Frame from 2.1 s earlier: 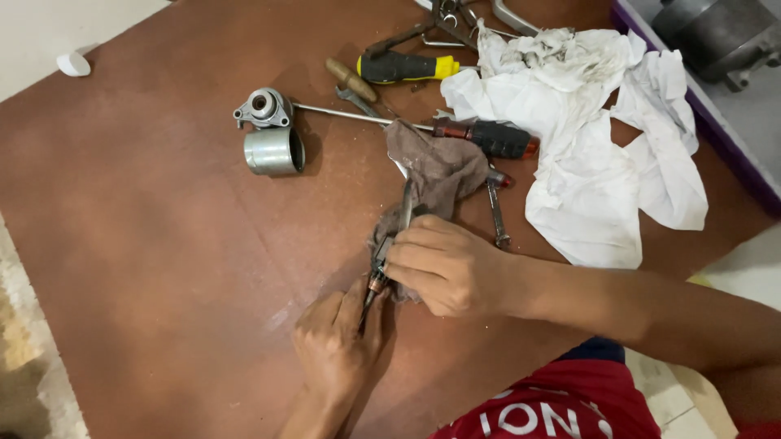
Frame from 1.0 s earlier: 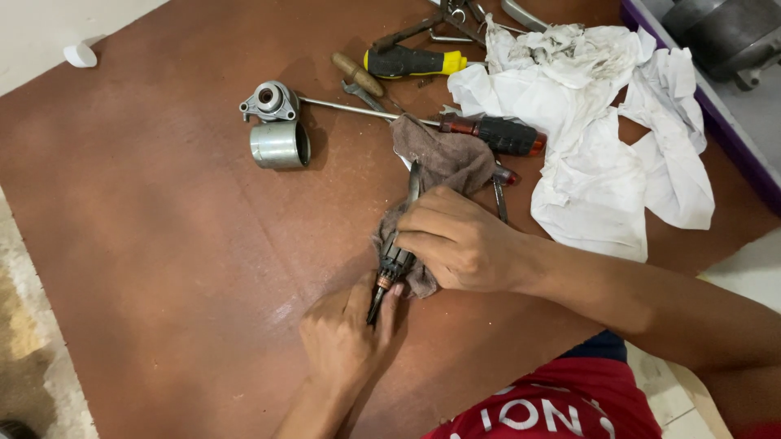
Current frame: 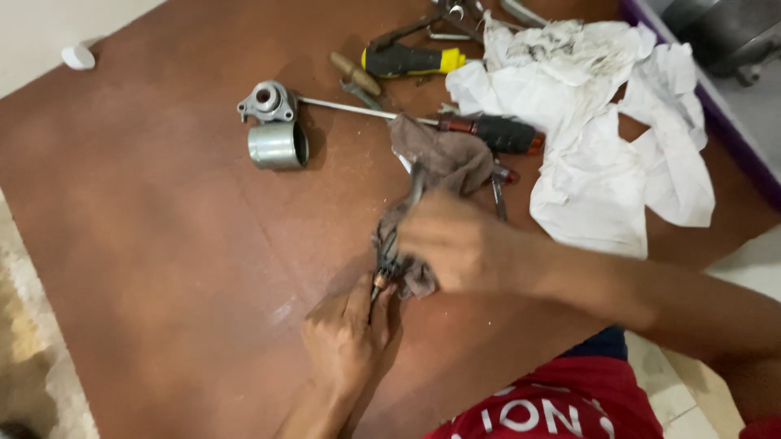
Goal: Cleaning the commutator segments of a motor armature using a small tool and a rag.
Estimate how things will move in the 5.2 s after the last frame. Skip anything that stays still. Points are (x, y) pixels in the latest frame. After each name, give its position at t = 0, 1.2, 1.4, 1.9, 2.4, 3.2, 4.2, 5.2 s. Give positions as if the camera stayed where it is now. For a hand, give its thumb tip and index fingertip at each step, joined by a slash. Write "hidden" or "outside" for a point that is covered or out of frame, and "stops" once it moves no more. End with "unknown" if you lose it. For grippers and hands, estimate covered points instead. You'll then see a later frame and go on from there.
small knife with dark handle: (416, 190) (394, 204) (405, 194) (399, 201) (401, 203) (405, 197) (405, 191) (400, 209)
right hand: (407, 238)/(401, 247) (419, 255)/(391, 261) (414, 241)/(397, 249) (410, 249)/(394, 257) (415, 263)/(392, 265) (429, 232)/(403, 246) (430, 228)/(406, 248) (425, 256)/(401, 267)

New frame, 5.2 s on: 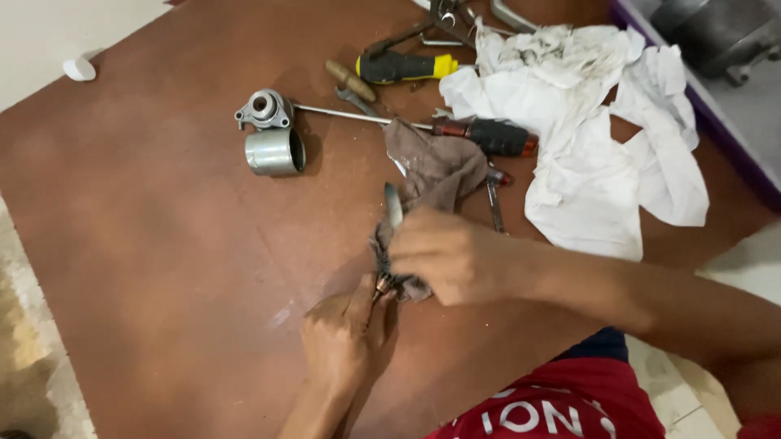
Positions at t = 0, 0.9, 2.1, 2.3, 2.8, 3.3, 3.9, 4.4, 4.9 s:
motor armature with copper commutator: (388, 276) (402, 266) (404, 266) (405, 268) (400, 262) (404, 263) (410, 266) (394, 256) (398, 255)
small knife with dark handle: (395, 212) (404, 196) (404, 195) (406, 199) (409, 201) (418, 210) (414, 220) (402, 206) (399, 197)
left hand: (382, 291)/(377, 281) (387, 292)/(376, 271) (388, 294)/(376, 274) (388, 296)/(374, 270) (401, 296)/(363, 263) (389, 294)/(367, 282) (378, 288)/(373, 279) (374, 283)/(359, 273) (377, 280)/(368, 266)
right hand: (420, 258)/(397, 270) (431, 237)/(413, 251) (422, 238)/(413, 250) (414, 250)/(411, 256) (416, 247)/(408, 247) (415, 244)/(407, 248) (429, 238)/(420, 239) (415, 249)/(403, 249) (410, 230)/(396, 236)

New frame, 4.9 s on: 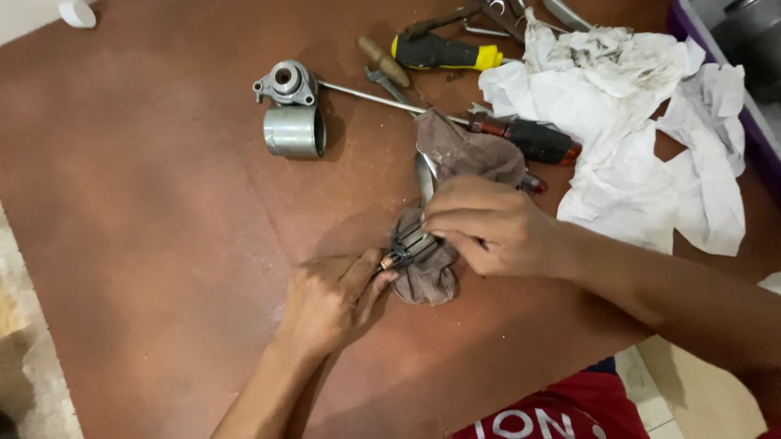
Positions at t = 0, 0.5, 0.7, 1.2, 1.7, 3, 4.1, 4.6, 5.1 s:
small knife with dark handle: (427, 185) (426, 181) (422, 181) (412, 197) (416, 205) (438, 231) (403, 223) stops
right hand: (435, 224)/(420, 228) (439, 211)/(419, 238) (432, 220)/(419, 229) (422, 242)/(418, 246) (426, 248)/(414, 235) (454, 251)/(457, 242) (443, 263)/(417, 216) (457, 260)/(419, 210) (460, 267)/(426, 212)

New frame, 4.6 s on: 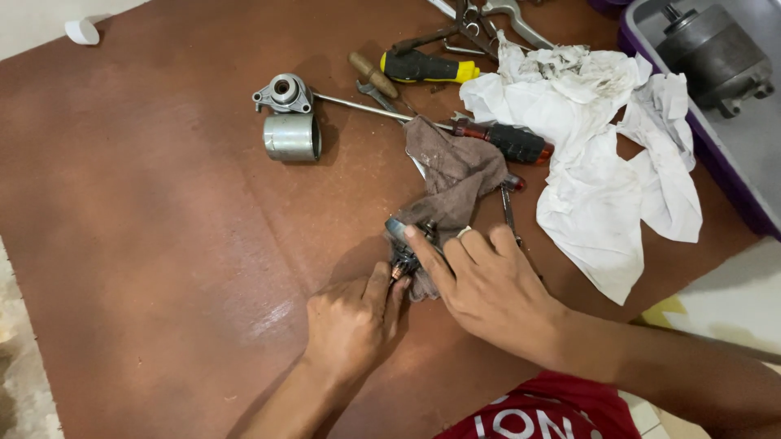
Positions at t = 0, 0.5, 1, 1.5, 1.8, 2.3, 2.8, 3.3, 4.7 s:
small knife with dark handle: (398, 229) (402, 232) (401, 226) (396, 222) (401, 229) (403, 236) (401, 236) (415, 209) (416, 236)
right hand: (449, 267)/(413, 219) (451, 274)/(420, 221) (447, 272)/(420, 212) (442, 259)/(414, 204) (444, 281)/(417, 218) (447, 289)/(420, 229) (453, 289)/(420, 234) (466, 261)/(436, 198) (451, 261)/(435, 218)

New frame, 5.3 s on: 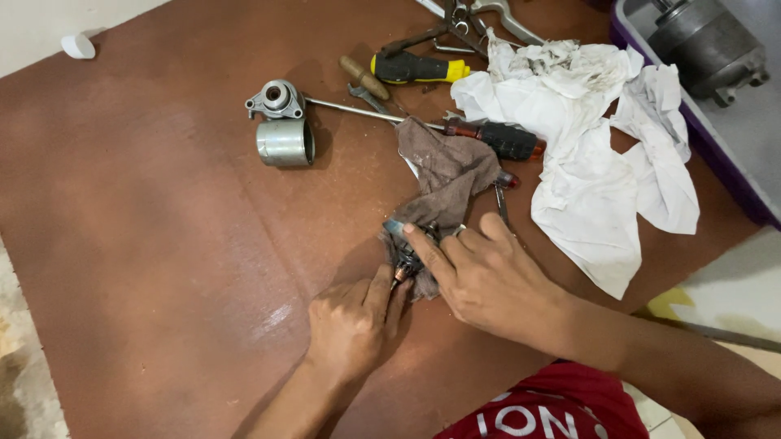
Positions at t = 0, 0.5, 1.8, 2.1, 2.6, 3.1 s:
left hand: (396, 275)/(386, 267) (399, 275)/(385, 264) (398, 276)/(385, 283) (399, 277)/(383, 271) stops

